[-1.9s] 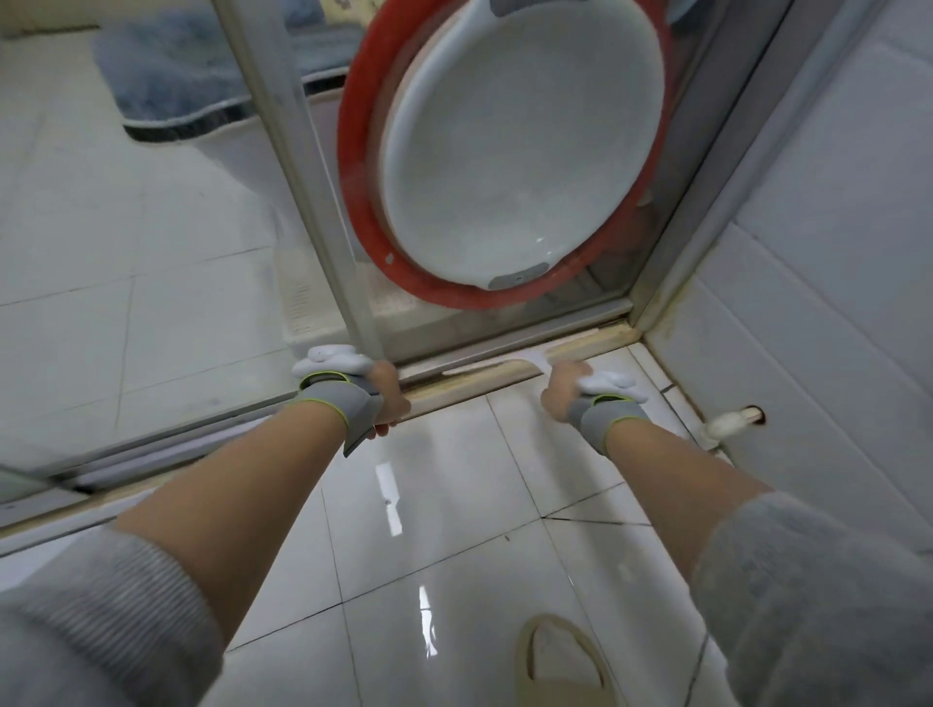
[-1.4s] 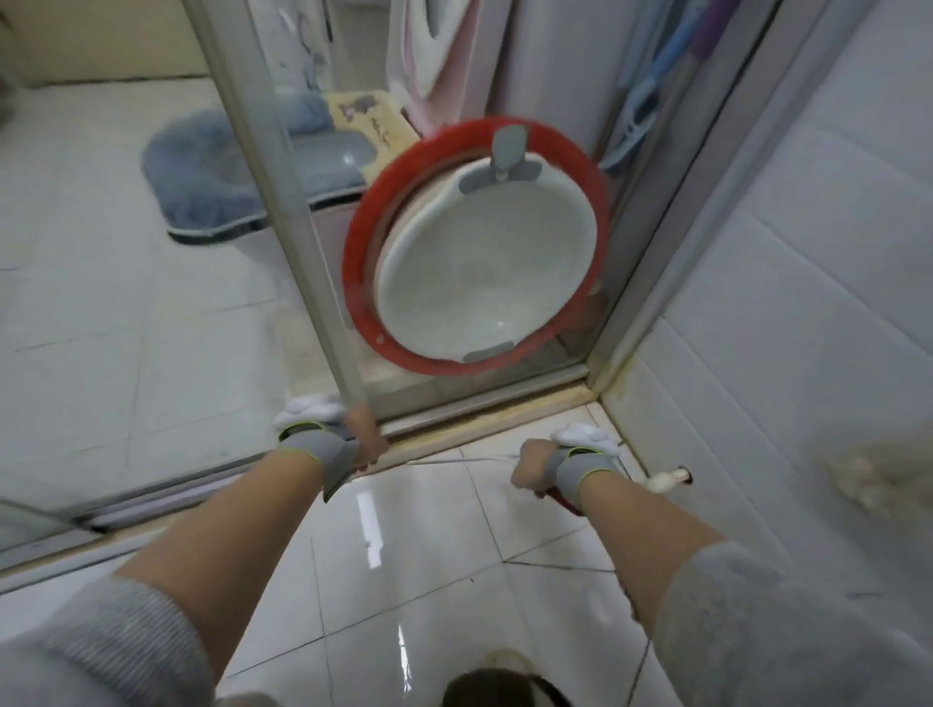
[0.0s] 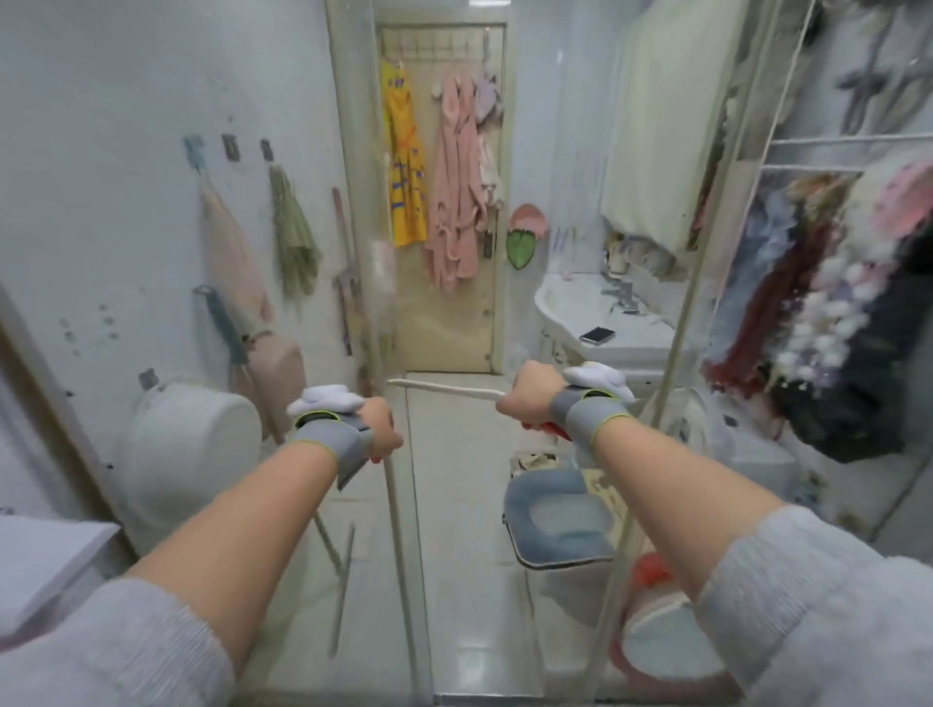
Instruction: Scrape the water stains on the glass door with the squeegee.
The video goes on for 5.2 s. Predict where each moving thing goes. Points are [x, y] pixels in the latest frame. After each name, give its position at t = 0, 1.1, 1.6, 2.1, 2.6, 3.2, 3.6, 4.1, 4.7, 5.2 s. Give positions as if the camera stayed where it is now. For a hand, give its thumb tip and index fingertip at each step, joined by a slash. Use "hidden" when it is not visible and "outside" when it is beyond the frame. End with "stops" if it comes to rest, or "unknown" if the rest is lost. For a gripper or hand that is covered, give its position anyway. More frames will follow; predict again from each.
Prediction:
white and red squeegee: [488, 394] outside outside outside outside [483, 329] [486, 355] [586, 92] outside outside
left hand: [395, 439]/[386, 461] outside outside outside [375, 115]/[344, 126] [401, 341]/[375, 353] [389, 360]/[364, 375] [459, 155]/[419, 163] outside outside
right hand: [504, 405]/[516, 424] outside outside outside [492, 87]/outside [493, 397]/[492, 329] [495, 417]/[495, 355] [580, 145]/[590, 113] outside outside

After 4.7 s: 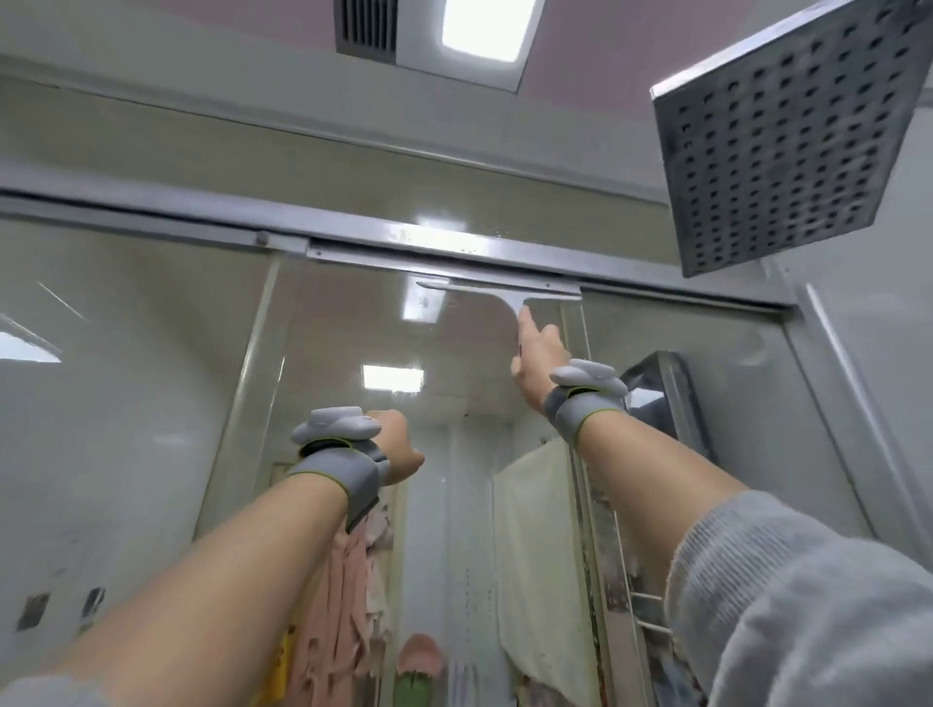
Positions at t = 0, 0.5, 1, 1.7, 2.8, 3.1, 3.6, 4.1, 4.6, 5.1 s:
white and red squeegee: [516, 300] [535, 298] [532, 292] [486, 446] outside outside outside outside [580, 484] [577, 325]
left hand: [406, 451]/[385, 461] [446, 397]/[430, 409] [433, 392]/[423, 400] [400, 606]/[370, 625] outside outside outside outside [499, 600]/[475, 622] [499, 412]/[483, 429]
right hand: [524, 353]/[527, 305] [534, 332]/[543, 307] [534, 329]/[535, 311] [504, 519]/[493, 447] outside outside outside outside [602, 519]/[589, 494] [589, 353]/[581, 345]

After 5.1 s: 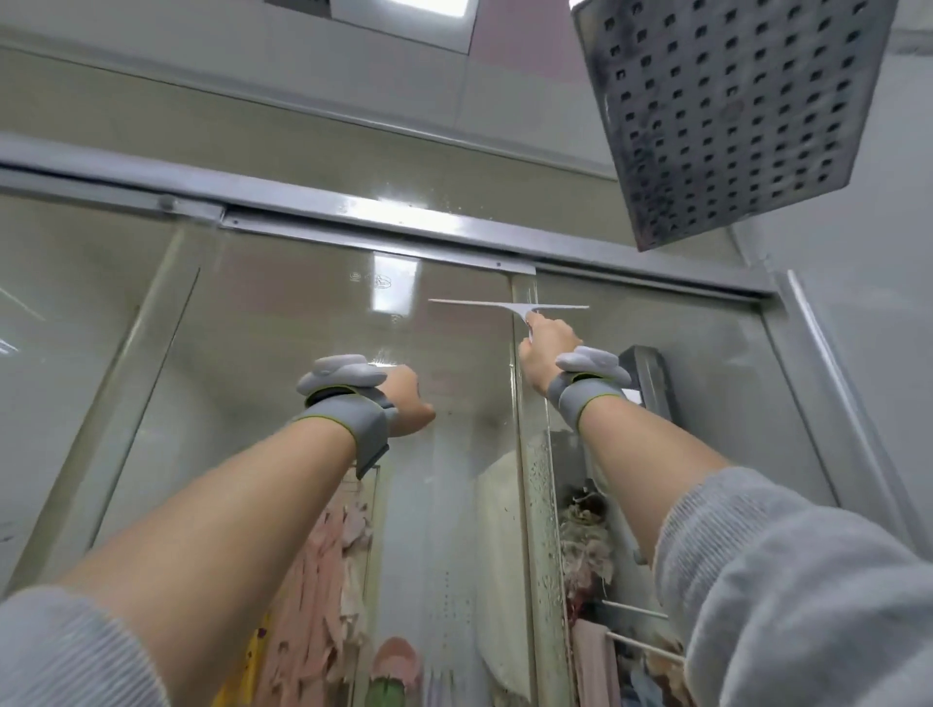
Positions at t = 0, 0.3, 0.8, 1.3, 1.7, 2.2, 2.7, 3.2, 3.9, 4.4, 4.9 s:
white and red squeegee: [520, 311] [517, 322] [499, 492] outside outside outside outside hidden hidden hidden hidden
left hand: [423, 407]/[403, 426] [417, 435]/[402, 453] [395, 629]/[374, 664] outside outside outside unknown
right hand: [533, 342]/[527, 333] [532, 362]/[521, 342] [522, 570]/[508, 490] outside outside outside outside unknown

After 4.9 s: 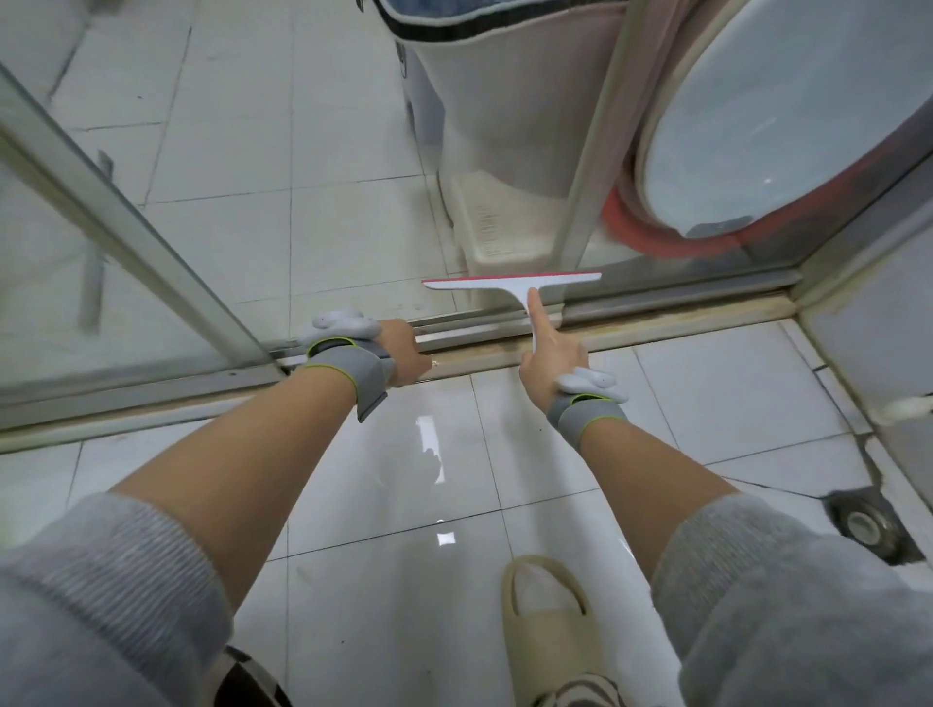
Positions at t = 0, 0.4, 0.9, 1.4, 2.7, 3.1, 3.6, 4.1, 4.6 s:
white and red squeegee: [522, 290] [633, 295] [634, 297] hidden hidden hidden hidden hidden outside
left hand: [414, 362]/[405, 378] [417, 318]/[394, 345] [440, 330]/[431, 364] outside unknown
right hand: [539, 352]/[532, 288] [642, 351]/[632, 355] [659, 372]/[646, 387] outside unknown

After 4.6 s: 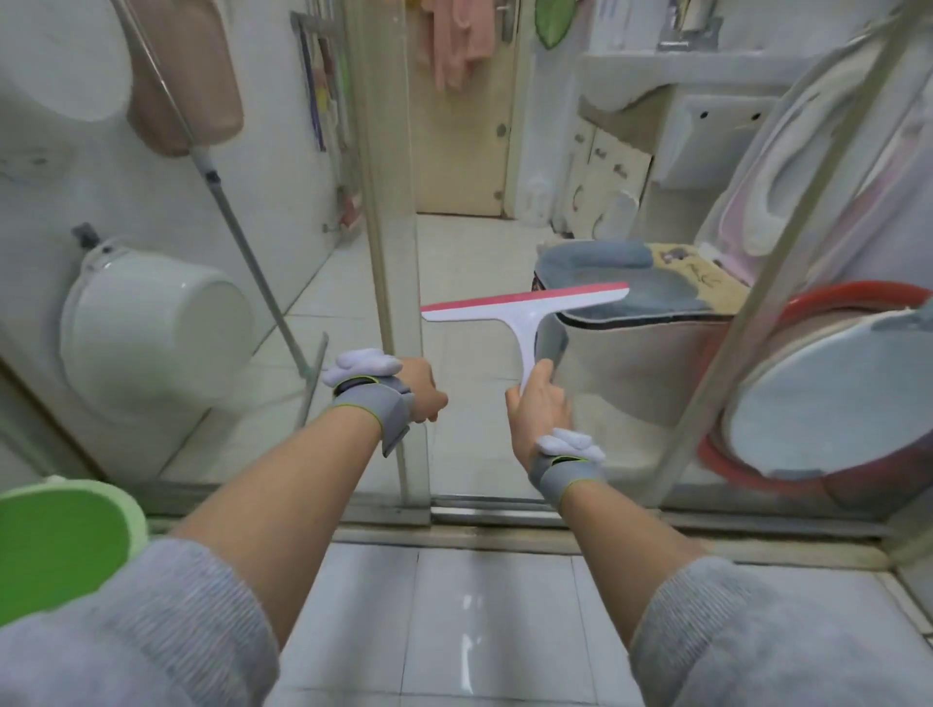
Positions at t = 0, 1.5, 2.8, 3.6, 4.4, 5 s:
white and red squeegee: [525, 316] [502, 478] [748, 98] [698, 239] [591, 479] [578, 520]
left hand: [433, 398]/[430, 423] [455, 559]/[456, 578] [591, 348]/[592, 372] [573, 385]/[570, 406] [521, 535]/[523, 551] [505, 562]/[503, 579]
right hand: [525, 384]/[536, 385] [499, 530]/[507, 527] [728, 204]/[749, 188] [673, 315]/[687, 316] [588, 526]/[589, 532] [579, 569]/[582, 573]

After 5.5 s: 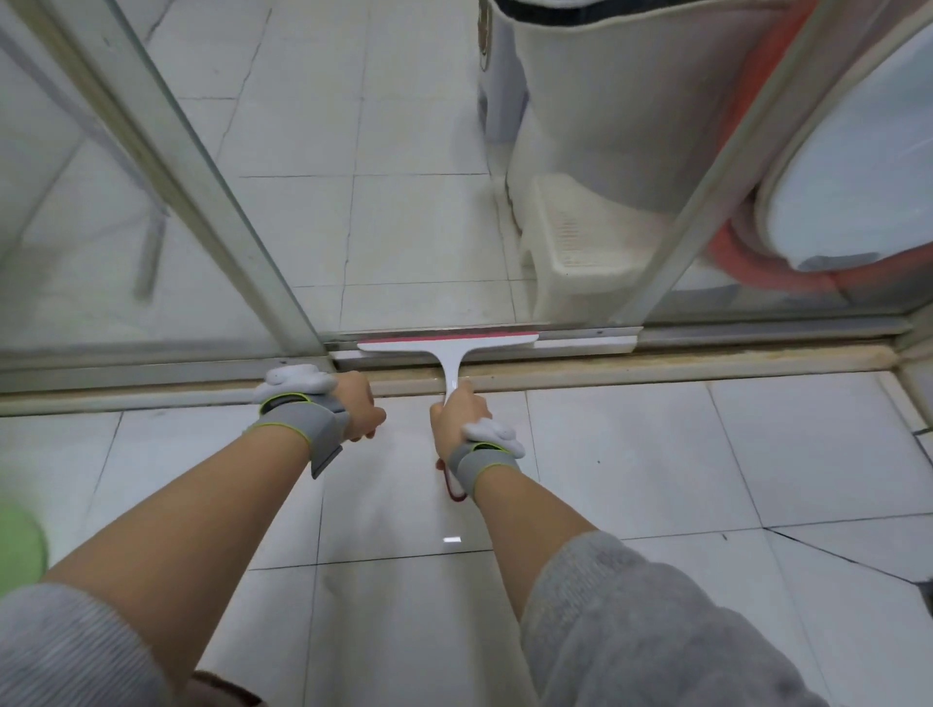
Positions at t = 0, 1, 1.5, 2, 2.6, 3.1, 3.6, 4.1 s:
white and red squeegee: [449, 354] [908, 329] [892, 473] [674, 381] hidden hidden hidden hidden
left hand: [371, 411]/[369, 436] [608, 395]/[605, 426] [665, 414]/[646, 442] [486, 353]/[474, 386] unknown
right hand: [451, 410]/[453, 409] outside/[908, 435] outside/[926, 535] [726, 403]/[748, 424] unknown

